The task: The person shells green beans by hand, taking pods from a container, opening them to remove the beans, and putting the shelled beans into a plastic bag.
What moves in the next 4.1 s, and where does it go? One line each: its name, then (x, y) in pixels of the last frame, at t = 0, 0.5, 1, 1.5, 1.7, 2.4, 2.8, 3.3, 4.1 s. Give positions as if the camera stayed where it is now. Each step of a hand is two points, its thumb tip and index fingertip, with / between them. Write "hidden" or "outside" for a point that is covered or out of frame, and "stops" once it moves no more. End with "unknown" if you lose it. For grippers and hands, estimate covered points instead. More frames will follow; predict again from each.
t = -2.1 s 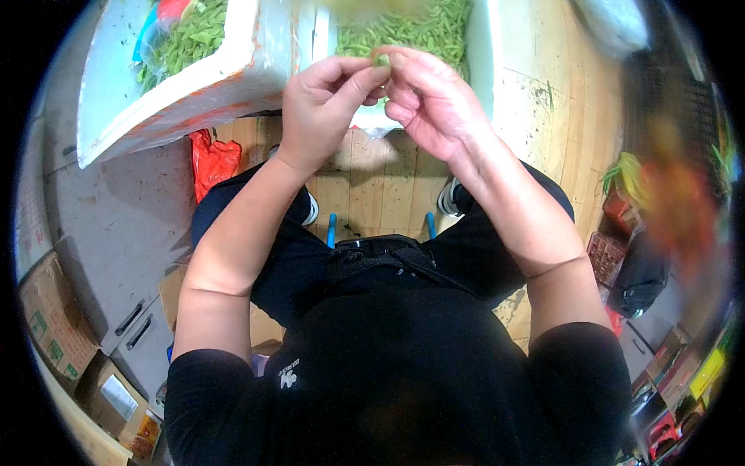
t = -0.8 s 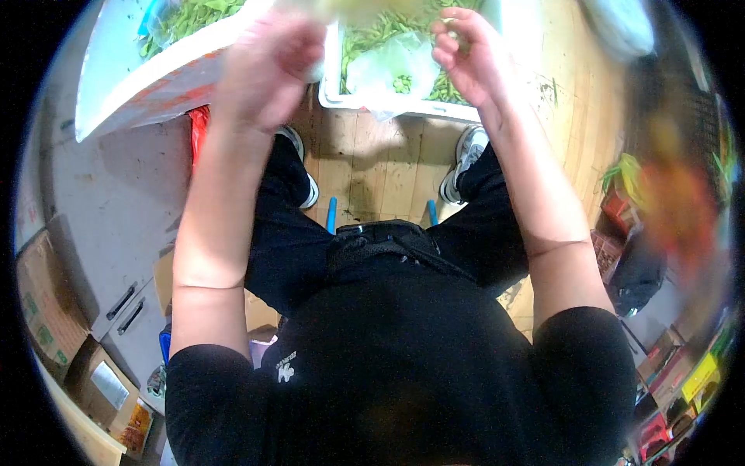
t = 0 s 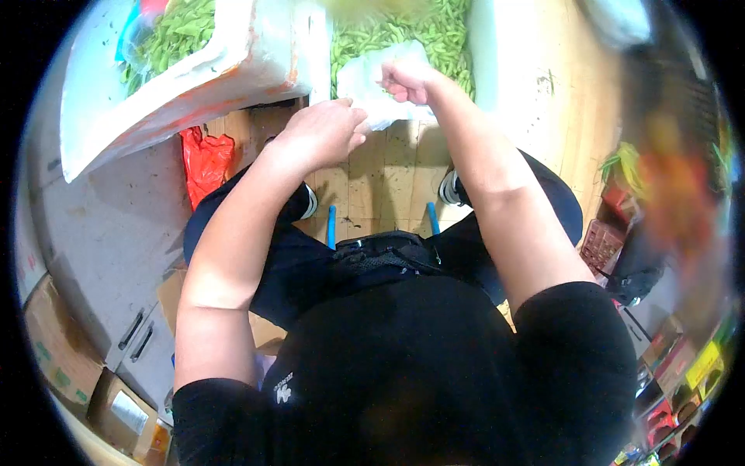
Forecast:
translucent plastic bag: (378, 84) (405, 76) (411, 68) (391, 61) (390, 53) (390, 56) (391, 67) (399, 97) (399, 97)
green bean pod: hidden hidden hidden hidden hidden hidden (448, 18) (373, 51) hidden
left hand: (360, 133)/(362, 115) (391, 95)/(381, 85) (390, 91)/(385, 81) (371, 131)/(365, 121) (367, 124)/(365, 111) (369, 126)/(365, 115) (361, 130)/(357, 115) (349, 20)/(405, 26) (389, 32)/(389, 31)
right hand: (380, 78)/(381, 79) (384, 66)/(376, 68) (382, 85)/(375, 80) (448, 28)/(440, 26) (448, 10)/(449, 9) (414, 32)/(419, 25) (454, 26)/(457, 24) (390, 62)/(394, 42) (425, 36)/(415, 31)

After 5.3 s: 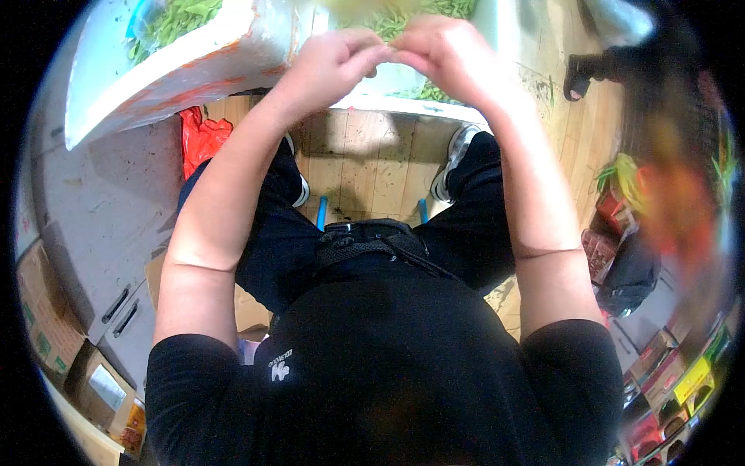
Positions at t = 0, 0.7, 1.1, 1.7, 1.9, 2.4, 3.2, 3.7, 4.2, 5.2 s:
green bean pod: (392, 50) (367, 19) (367, 14) (399, 32) (398, 42) (387, 15) (380, 22) (385, 25) (383, 44) hidden
green bean pod: hidden (329, 22) (331, 22) (356, 37) (360, 39) (353, 25) (339, 32) (342, 33) (342, 36) hidden
left hand: (386, 56)/(381, 57) (355, 16)/(363, 30) (353, 11)/(364, 18) (383, 26)/(395, 39) (387, 36)/(398, 40) (378, 23)/(387, 17) (367, 27)/(375, 22) (372, 28)/(378, 19) (371, 39)/(373, 44) outside
right hand: (399, 58)/(395, 45) (377, 26)/(374, 17) (377, 21)/(375, 12) (419, 1)/(399, 1) outside (399, 18)/(392, 11) (386, 24)/(385, 26) (401, 17)/(393, 21) (394, 49)/(377, 30) (402, 15)/(383, 6)

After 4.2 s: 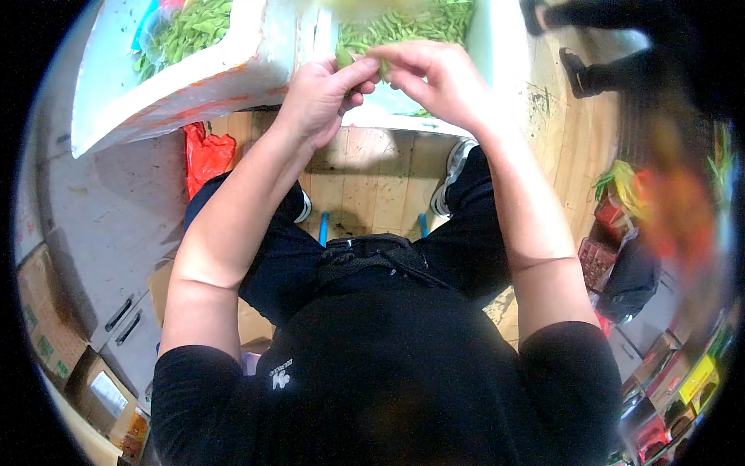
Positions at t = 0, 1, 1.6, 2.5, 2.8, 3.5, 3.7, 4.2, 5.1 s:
green bean pod: (343, 58) hidden (342, 64) (331, 54) (338, 53) (236, 45) (125, 72) (128, 105) (331, 61)
green bean pod: hidden hidden hidden (373, 64) (379, 68) (307, 22) (162, 20) (152, 50) (375, 36)
left hand: (371, 61)/(373, 66) (190, 11)/outside (384, 84)/(386, 41) (360, 56)/(368, 50) (367, 62)/(376, 55) (287, 37)/(296, 12) (148, 38)/(151, 23) (137, 74)/(139, 61) (374, 49)/(378, 46)
right hand: (393, 71)/(376, 53) (399, 39)/(382, 29) (386, 81)/(370, 75) (384, 47)/(376, 52) (389, 40)/(382, 44) (365, 13)/(368, 9) (215, 2)/outside (168, 50)/(169, 31) (388, 35)/(372, 27)

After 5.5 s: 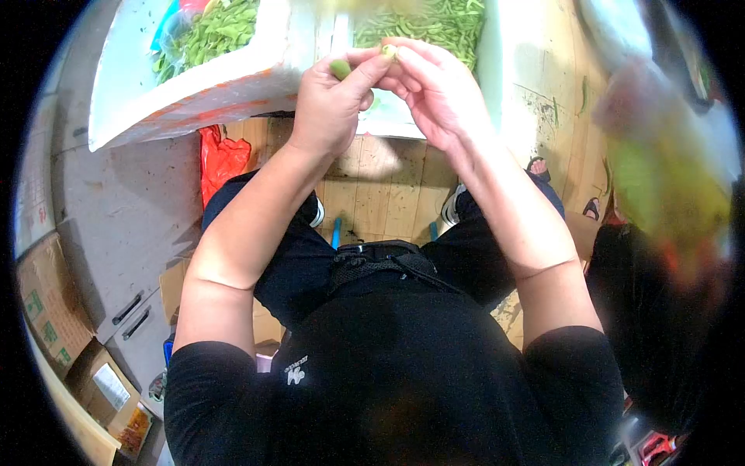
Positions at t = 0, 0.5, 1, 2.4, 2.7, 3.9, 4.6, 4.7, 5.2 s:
green bean pod: (340, 70) (329, 67) (331, 78) (392, 76) (388, 89) (377, 69) (389, 73) (391, 74) (401, 78)
green bean pod: (388, 51) (387, 59) (382, 70) hidden hidden hidden hidden hidden hidden
left hand: (382, 61)/(387, 53) (367, 59)/(373, 61) (369, 70)/(378, 78) (371, 71)/(390, 68) (381, 91)/(384, 92) (366, 64)/(380, 78) (392, 77)/(391, 93) (395, 80)/(399, 101) (386, 67)/(406, 87)
right hand: (404, 48)/(385, 42) (390, 67)/(375, 44) (391, 58)/(379, 49) (401, 87)/(397, 68) (401, 98)/(403, 84) (385, 77)/(386, 65) (399, 91)/(412, 87) (404, 97)/(411, 94) (435, 50)/(417, 56)

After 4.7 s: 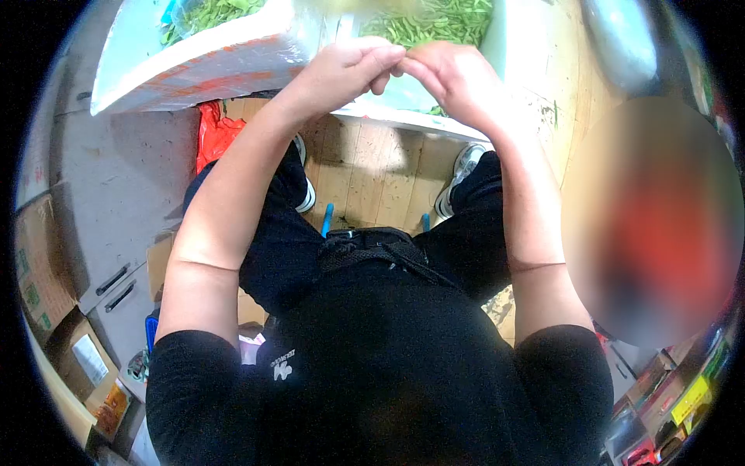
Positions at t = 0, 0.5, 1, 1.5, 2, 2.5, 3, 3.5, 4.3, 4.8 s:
green bean pod: (394, 46) (403, 49) (417, 36) (399, 35) (397, 37) (401, 38) (402, 56) (396, 48) hidden hidden
green bean pod: hidden hidden hidden hidden hidden hidden hidden hidden (361, 38) (411, 55)
left hand: (397, 51)/(400, 74) (390, 36)/(408, 59) (399, 48)/(413, 42) (398, 43)/(401, 30) (395, 50)/(400, 41) (390, 41)/(396, 34) (389, 57)/(395, 53) (389, 55)/(393, 46) (361, 49)/outside (416, 68)/(423, 31)
right hand: (405, 67)/(412, 67) (438, 24)/(420, 31) (430, 22)/(417, 24) (403, 35)/(403, 36) (411, 29)/(407, 37) (413, 30)/(406, 31) (409, 67)/(402, 49) (427, 24)/(412, 19) (429, 28)/(406, 18) (431, 53)/(427, 47)

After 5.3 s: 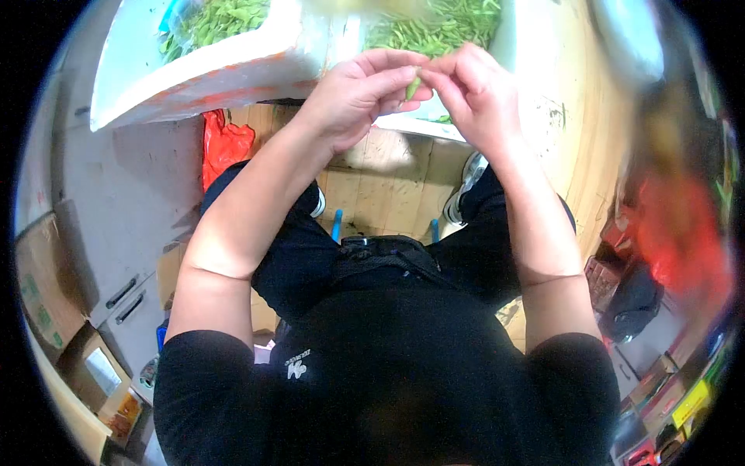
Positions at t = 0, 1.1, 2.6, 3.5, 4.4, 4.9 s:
green bean pod: (413, 85) (372, 47) (418, 70) (417, 101) hidden hidden
left hand: (406, 70)/(421, 62) (372, 64)/(366, 30) (418, 88)/(422, 55) (409, 90)/(417, 93) (202, 9)/outside (423, 93)/(424, 84)
right hand: (430, 75)/(434, 72) (366, 12)/(370, 1) (434, 65)/(433, 74) (429, 92)/(407, 82) (513, 58)/(505, 51) (453, 104)/(457, 105)

